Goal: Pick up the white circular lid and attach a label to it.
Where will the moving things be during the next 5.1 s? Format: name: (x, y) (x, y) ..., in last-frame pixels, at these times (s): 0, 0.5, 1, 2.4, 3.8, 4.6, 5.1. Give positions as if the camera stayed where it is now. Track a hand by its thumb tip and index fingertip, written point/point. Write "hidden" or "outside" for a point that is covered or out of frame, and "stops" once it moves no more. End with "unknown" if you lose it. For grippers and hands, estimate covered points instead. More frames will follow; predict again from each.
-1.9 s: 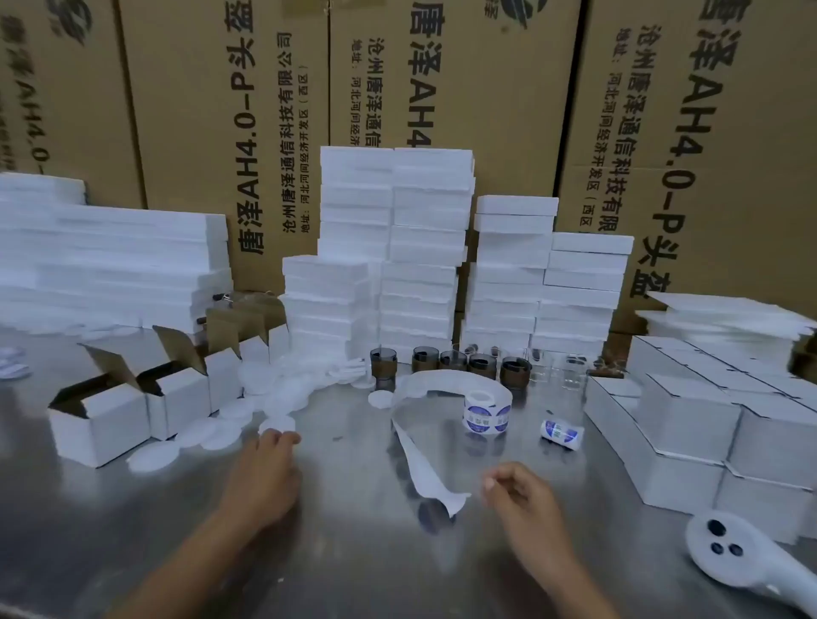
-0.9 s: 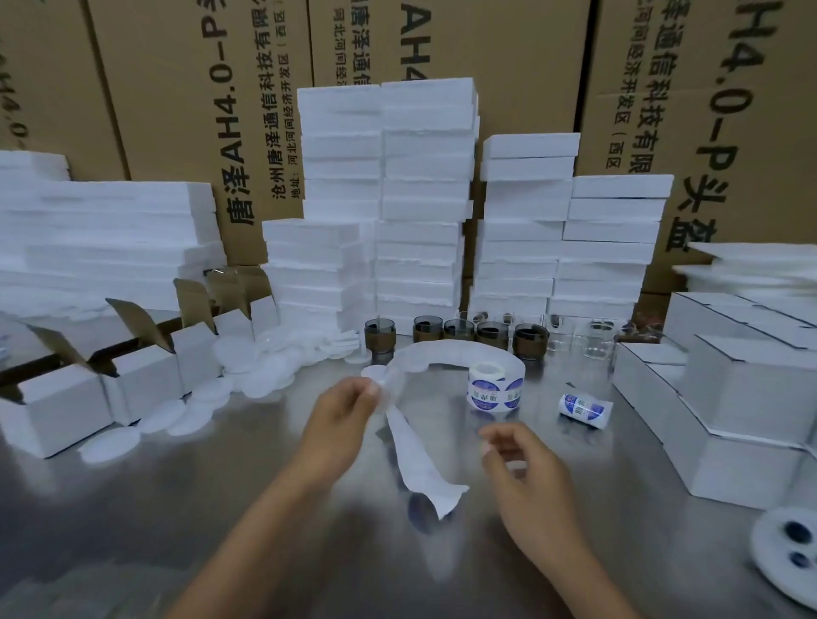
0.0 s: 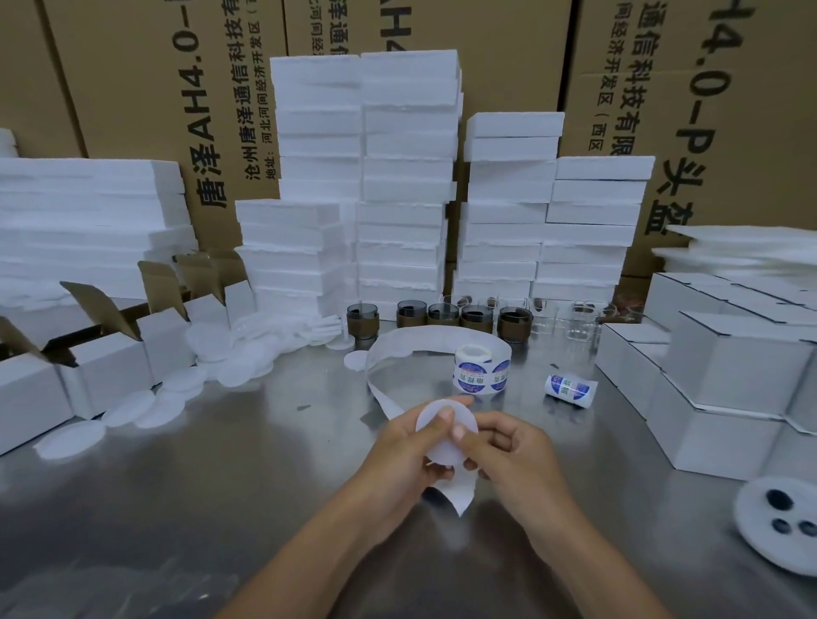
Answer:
white circular lid: (446, 431) (449, 422) (453, 422) (473, 420) (473, 442) (482, 437) (477, 420)
short curled label strip: (571, 389) (571, 389) (560, 388) (518, 425) (513, 431) (528, 460) (528, 460)
round blue and white label: hidden hidden hidden (510, 426) (511, 429) (526, 388) (518, 405)
left hand: (456, 404)/(478, 400) (453, 399)/(471, 393) (464, 403)/(479, 392) (505, 408)/(511, 402) (496, 403)/(504, 401) (509, 413)/(511, 410) (453, 368)/(495, 390)
right hand: (450, 422)/(450, 418) (544, 394)/(535, 384) (556, 388)/(564, 379) (528, 412)/(526, 393) (522, 423)/(535, 429) (571, 377)/(547, 394) (528, 408)/(524, 405)

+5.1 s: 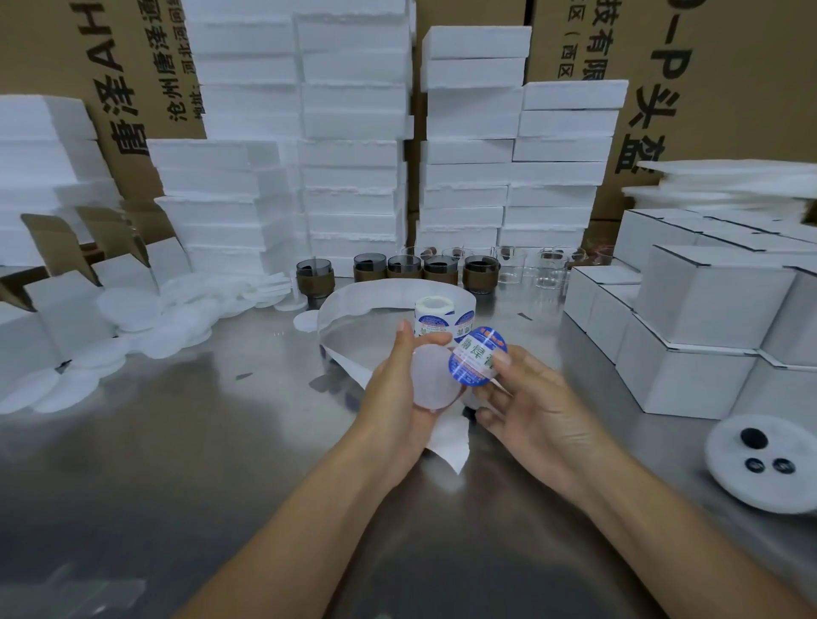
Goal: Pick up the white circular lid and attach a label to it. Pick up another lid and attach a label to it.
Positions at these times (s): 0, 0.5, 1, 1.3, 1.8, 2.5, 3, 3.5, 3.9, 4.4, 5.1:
white circular lid: (433, 376) (442, 387) (448, 389) (450, 390) (455, 389) (456, 376) (471, 380) (457, 375) (473, 356) (572, 352) (568, 355)
short curled label strip: (498, 414) (498, 414) (498, 414) (498, 414) (498, 414) (498, 414) (498, 414) (498, 414) (498, 414) (498, 414) (493, 396)
round blue and white label: (477, 356) (444, 386) (450, 388) (451, 389) (455, 389) (456, 376) (471, 380) (457, 375) (473, 356) (572, 352) (568, 354)
left hand: (406, 320)/(455, 342) (401, 331)/(468, 355) (406, 333)/(471, 358) (415, 331)/(475, 358) (468, 367)/(483, 352) (456, 339)/(485, 329) (485, 358)/(491, 358) (455, 348)/(470, 349) (478, 366)/(474, 343) (471, 373)/(466, 343) (474, 390)/(475, 380)
right hand: (488, 359)/(484, 357) (457, 392)/(465, 388) (456, 384)/(474, 389) (458, 384)/(475, 389) (460, 381)/(476, 386) (464, 357)/(463, 371) (483, 344)/(477, 373) (477, 362)/(472, 346) (486, 354)/(491, 334) (590, 350)/(594, 338) (534, 343)/(527, 368)

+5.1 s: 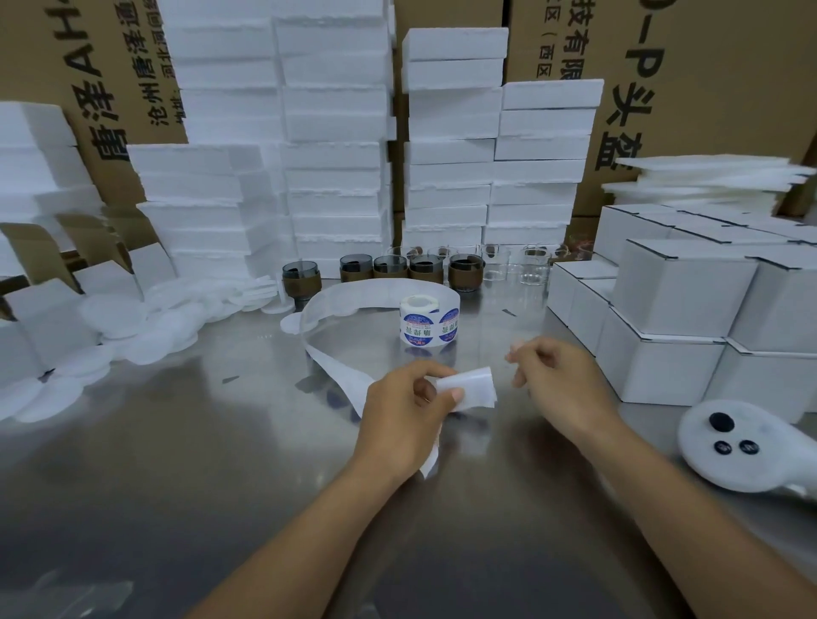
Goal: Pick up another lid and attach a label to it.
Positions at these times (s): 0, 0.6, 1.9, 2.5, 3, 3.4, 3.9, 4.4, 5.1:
white circular lid: hidden hidden hidden hidden hidden hidden hidden (131, 350) (349, 304)
short curled label strip: (467, 388) (473, 354) (499, 368) (490, 392) (486, 398) (488, 387) (481, 393) (490, 390) (492, 399)
left hand: (457, 385)/(458, 375) (463, 356)/(469, 356) (449, 417)/(449, 427) (481, 428)/(479, 410) (478, 412)/(483, 412) (424, 378)/(437, 375) (166, 354)/(151, 335) (160, 339)/(128, 339) (355, 308)/(367, 296)
right hand: (515, 338)/(508, 362) (505, 324)/(454, 358) (515, 308)/(527, 284) (483, 330)/(506, 296) (488, 367)/(478, 356) (490, 393)/(473, 382) (468, 396)/(459, 389) (463, 423)/(454, 397) (467, 387)/(463, 397)

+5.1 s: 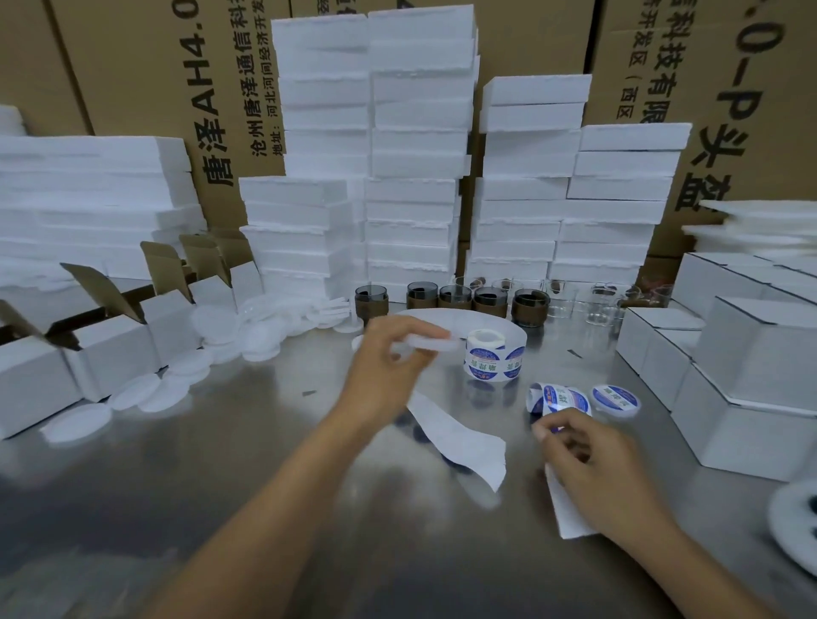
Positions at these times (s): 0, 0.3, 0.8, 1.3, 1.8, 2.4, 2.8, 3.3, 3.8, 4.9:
white circular lid: (430, 341) (532, 411) (524, 412) (508, 422) (493, 417) (479, 413) (496, 428) (489, 418) (492, 420) (478, 413)
short curled label strip: (562, 447) (573, 462) (570, 463) (566, 464) (561, 458) (576, 464) (570, 470) (554, 473) (554, 477) (561, 464)
round blue and white label: hidden hidden hidden (555, 448) (560, 452) (563, 427) (556, 429) (537, 433) (539, 436) (549, 351)
left hand: (434, 344)/(449, 335) (537, 413)/(556, 407) (510, 395)/(519, 373) (517, 403)/(531, 388) (507, 397)/(516, 376) (505, 390)/(497, 375) (528, 415)/(527, 397) (521, 418)/(517, 392) (524, 424)/(528, 404) (513, 395)/(495, 390)
right hand: (535, 430)/(531, 440) (575, 389)/(533, 432) (543, 411)/(534, 441) (552, 426)/(569, 423) (540, 440)/(571, 434) (541, 423)/(592, 415) (530, 425)/(550, 408) (542, 417)/(532, 396) (540, 423)/(540, 419) (562, 417)/(547, 373)

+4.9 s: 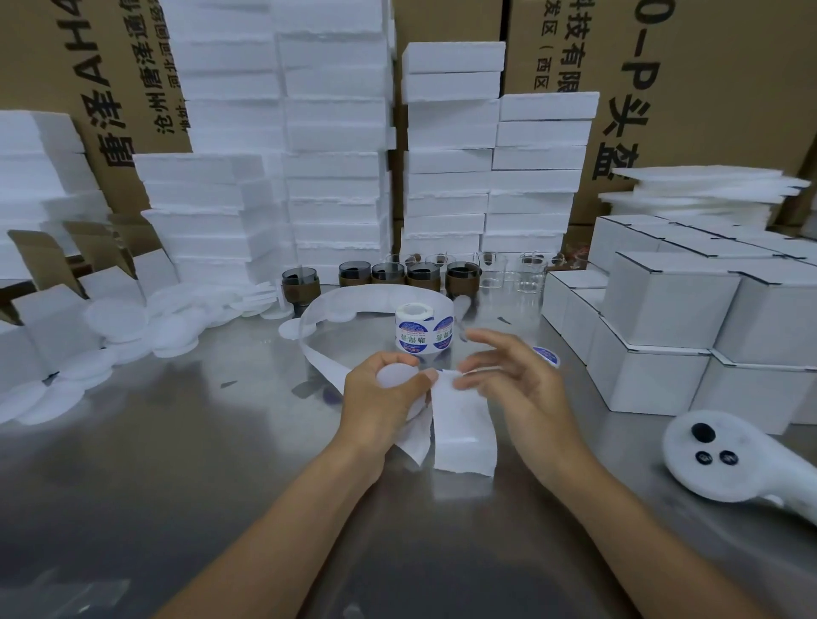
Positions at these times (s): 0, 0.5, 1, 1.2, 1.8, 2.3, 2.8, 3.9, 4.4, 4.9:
white circular lid: (401, 384) (436, 390) (435, 396) (437, 394) (441, 396) (442, 397) (446, 399) (447, 381) (462, 374) (450, 371)
short curled label strip: (462, 421) (470, 454) stops
round blue and white label: (461, 314) (463, 335) (435, 376) (436, 387) (440, 395) (443, 396) (446, 399) (447, 381) (462, 374) (450, 371)
left hand: (434, 363)/(416, 360) (417, 337)/(449, 353) (400, 343)/(453, 352) (399, 345)/(448, 356) (408, 347)/(456, 366) (443, 393)/(465, 368) (455, 398)/(469, 368) (442, 358)/(462, 351) (468, 384)/(470, 371) (446, 363)/(464, 364)
right hand: (477, 379)/(458, 335) (475, 379)/(461, 346) (447, 379)/(451, 377) (434, 385)/(448, 385) (442, 391)/(459, 390) (446, 390)/(460, 391) (458, 384)/(467, 389) (449, 373)/(449, 381) (480, 353)/(477, 371) (463, 368)/(463, 351)

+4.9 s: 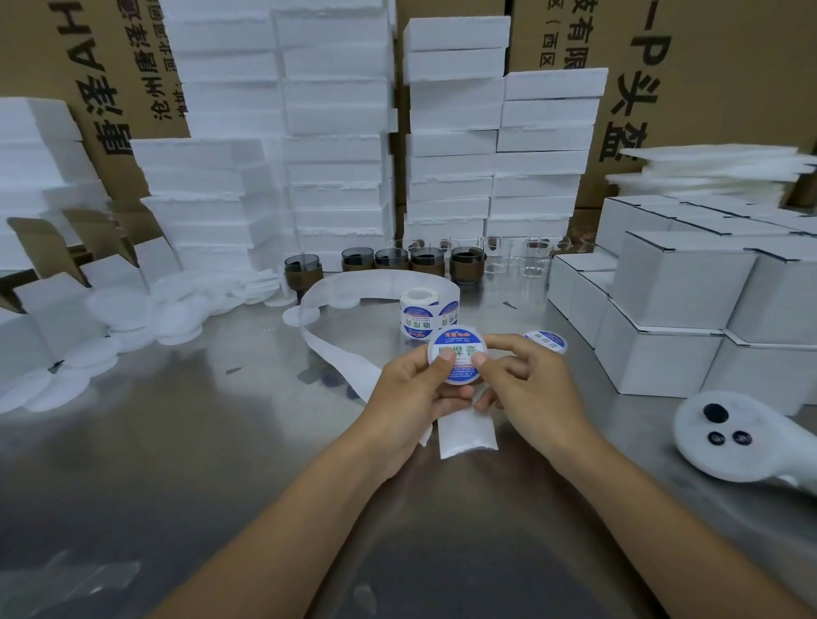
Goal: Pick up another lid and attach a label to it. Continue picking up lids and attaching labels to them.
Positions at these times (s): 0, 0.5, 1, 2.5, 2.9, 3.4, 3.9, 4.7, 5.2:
white circular lid: (457, 355) (556, 353) (550, 356) (557, 355) (557, 355) (557, 355) (557, 355) (557, 355) hidden
white circular lid: hidden hidden hidden (168, 325) (298, 260) (432, 352) (389, 355) (375, 345) (378, 352)
short curled label strip: (466, 424) (466, 424) (466, 424) (466, 424) (466, 424) (466, 424) (435, 329) (401, 312) (445, 283)
round blue and white label: (457, 355) (556, 353) (550, 354) (557, 354) (557, 354) (557, 354) (557, 354) (557, 354) hidden
left hand: (453, 346)/(471, 347) (445, 352)/(458, 340) (440, 356)/(455, 344) (183, 321)/(174, 330) (281, 244)/(290, 257) (402, 333)/(423, 341) (396, 327)/(408, 322) (431, 321)/(417, 310) (411, 342)/(408, 326)
right hand: (470, 352)/(470, 334) (562, 350)/(577, 328) (569, 353)/(573, 356) (452, 376)/(445, 370) (454, 370)/(450, 367) (452, 334)/(442, 337) (456, 345)/(454, 316) (460, 315)/(453, 322) (516, 270)/(510, 267)

